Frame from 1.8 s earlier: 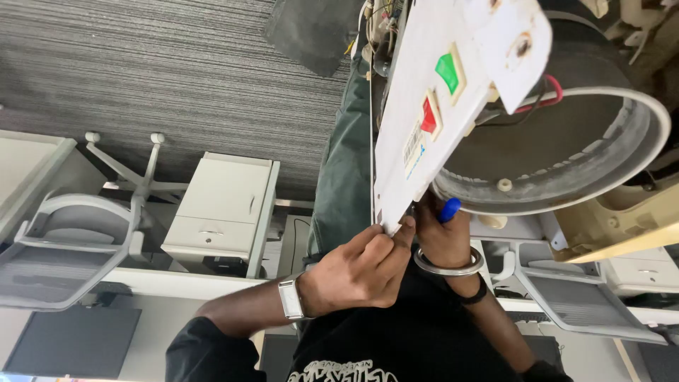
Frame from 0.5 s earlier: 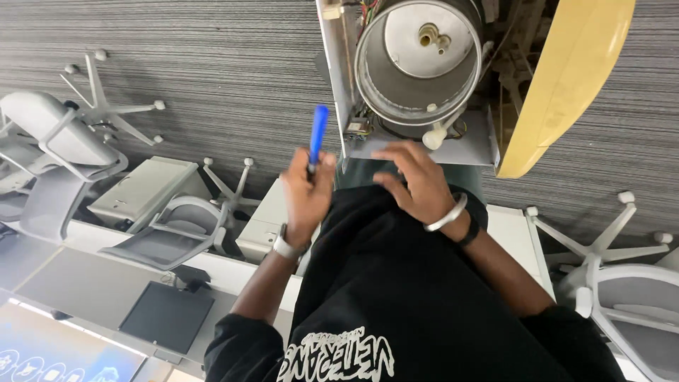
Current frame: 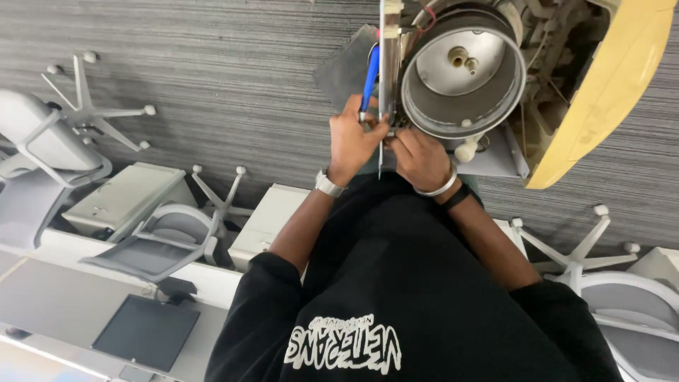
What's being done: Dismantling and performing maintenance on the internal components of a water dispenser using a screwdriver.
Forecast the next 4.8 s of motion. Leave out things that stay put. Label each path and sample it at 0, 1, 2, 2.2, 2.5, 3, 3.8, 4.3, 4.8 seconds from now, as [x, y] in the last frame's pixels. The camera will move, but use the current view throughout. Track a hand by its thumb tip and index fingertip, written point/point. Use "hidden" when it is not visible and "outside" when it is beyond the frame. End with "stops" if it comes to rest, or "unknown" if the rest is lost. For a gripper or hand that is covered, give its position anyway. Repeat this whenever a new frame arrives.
blue-handled screwdriver: [368, 91] [387, 85] [387, 81] [388, 87] [390, 90] [407, 154] [419, 149] [416, 157] [422, 156]
left hand: [386, 115]/[373, 103] [388, 119]/[374, 85] [383, 115]/[374, 90] [386, 119]/[375, 94] [387, 119]/[377, 96] [400, 154]/[387, 152] [395, 154]/[398, 135] [390, 157]/[396, 140] [395, 163]/[400, 139]
right hand: [393, 147]/[392, 141] [402, 139]/[398, 140] [416, 144]/[416, 128] [412, 124]/[404, 122] [408, 124]/[404, 123] [401, 120]/[400, 121] [401, 124]/[405, 125] [413, 130]/[409, 124] [395, 125]/[402, 128]

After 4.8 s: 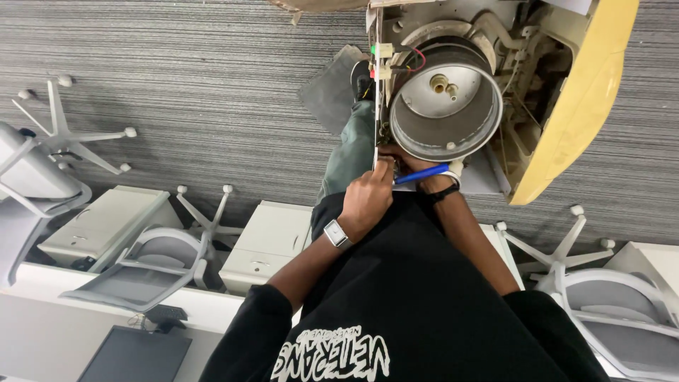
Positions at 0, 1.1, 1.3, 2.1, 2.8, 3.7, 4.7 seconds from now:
blue-handled screwdriver: [412, 177] [410, 180] [407, 181] [409, 179] [409, 174] [410, 179] [404, 162]
left hand: [386, 185]/[389, 162] [382, 185]/[388, 159] [381, 182]/[387, 160] [383, 183]/[387, 158] [384, 180]/[387, 163] [383, 178]/[387, 159] [379, 162]/[384, 146]
right hand: [383, 147]/[390, 149] [387, 148]/[386, 148] [391, 146]/[392, 147] [387, 142]/[387, 142] [388, 143]/[392, 144] [394, 145]/[396, 145] [410, 176]/[403, 168]

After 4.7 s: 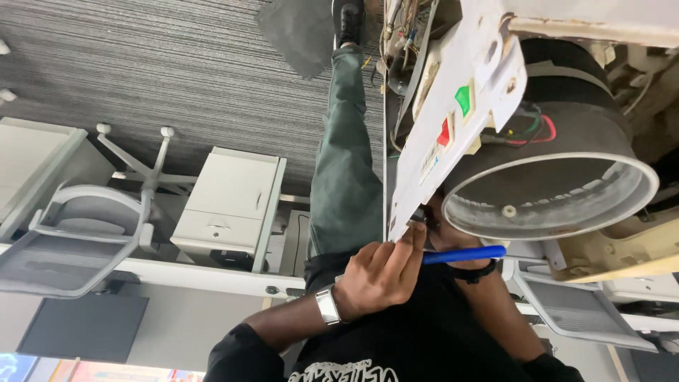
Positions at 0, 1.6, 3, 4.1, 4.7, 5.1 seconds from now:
blue-handled screwdriver: [446, 257] [438, 249] [442, 247] [442, 234] [438, 242] [437, 243]
right hand: [422, 210]/[414, 197] [422, 207]/[414, 193] [468, 201]/[452, 196] [438, 201]/[421, 193] [432, 196]/[420, 192] [434, 197]/[422, 194]

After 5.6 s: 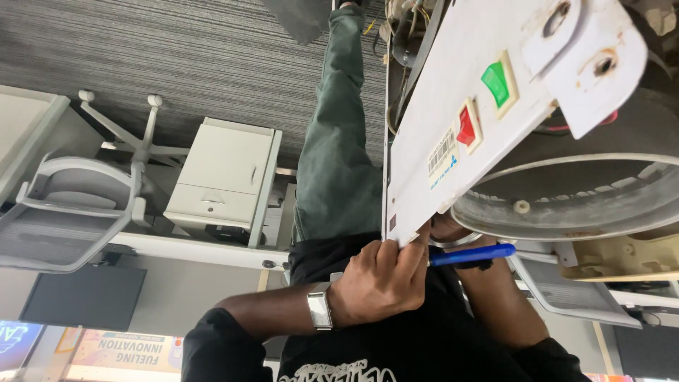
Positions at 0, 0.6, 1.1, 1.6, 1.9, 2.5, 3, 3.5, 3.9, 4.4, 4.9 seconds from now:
blue-handled screwdriver: [454, 257] [455, 249] [457, 241] [451, 243] [448, 249] [444, 249] [442, 236] [440, 226] [440, 229] [438, 228] [437, 215]
left hand: [407, 245]/[416, 224] [407, 241]/[427, 212] [406, 238]/[426, 210] [407, 237]/[421, 215] [399, 243]/[417, 219] [399, 237]/[420, 218] [394, 234]/[424, 210] [407, 228]/[435, 215] [420, 238]/[440, 225] [411, 237]/[433, 225] [411, 231]/[422, 215]
right hand: [441, 196]/[428, 192] [441, 182]/[419, 177] [466, 187]/[438, 166] [464, 184]/[444, 178] [460, 189]/[443, 179] [437, 210]/[421, 187] [430, 225]/[415, 221] [448, 187]/[445, 198] [446, 186]/[446, 188] [421, 213]/[420, 191] [430, 217]/[430, 214]

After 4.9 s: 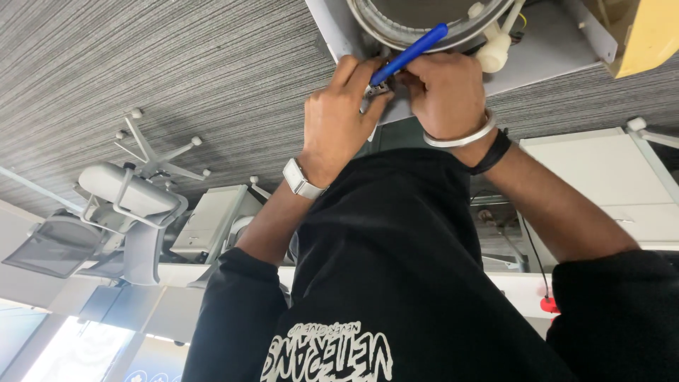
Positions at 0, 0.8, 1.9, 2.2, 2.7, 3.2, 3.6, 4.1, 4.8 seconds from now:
blue-handled screwdriver: [399, 62] [411, 64] [515, 81] [519, 69] [501, 54] [520, 64] [527, 74] [530, 89] [433, 83]
left hand: [387, 93]/[379, 64] [377, 94]/[379, 60] [328, 58]/outside [316, 52]/outside outside outside outside [352, 10]/outside outside
right hand: [404, 74]/[398, 68] [409, 85]/[398, 64] [603, 72]/[547, 83] [612, 60]/[552, 71] [562, 50]/[532, 42] [567, 66]/[548, 55] [558, 80]/[549, 71] [533, 107]/[566, 71] [451, 83]/[471, 62]

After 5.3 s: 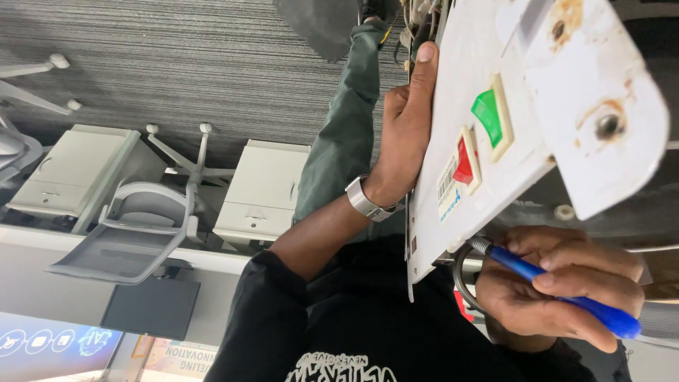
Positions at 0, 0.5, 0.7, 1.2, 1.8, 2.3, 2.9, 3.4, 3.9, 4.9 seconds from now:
blue-handled screwdriver: [530, 273] [527, 275] [521, 278] [587, 271] [555, 254] [539, 247] [527, 262] [522, 272] [509, 310] [536, 290]
left hand: [425, 59]/[443, 122] [427, 57]/[452, 116] [431, 57]/[453, 117] [426, 66]/[460, 118] [429, 58]/[455, 113] [427, 58]/[457, 113] [425, 58]/[457, 110] [428, 58]/[458, 109] [426, 57]/[454, 107] [426, 52]/[459, 100]
right hand: [562, 314]/[582, 264] [576, 311]/[556, 265] [553, 310]/[543, 266] outside/[616, 310] outside/[585, 255] [662, 302]/[556, 248] [551, 295]/[547, 288] [521, 284]/[512, 267] [474, 329]/[489, 293] [496, 290]/[500, 275]

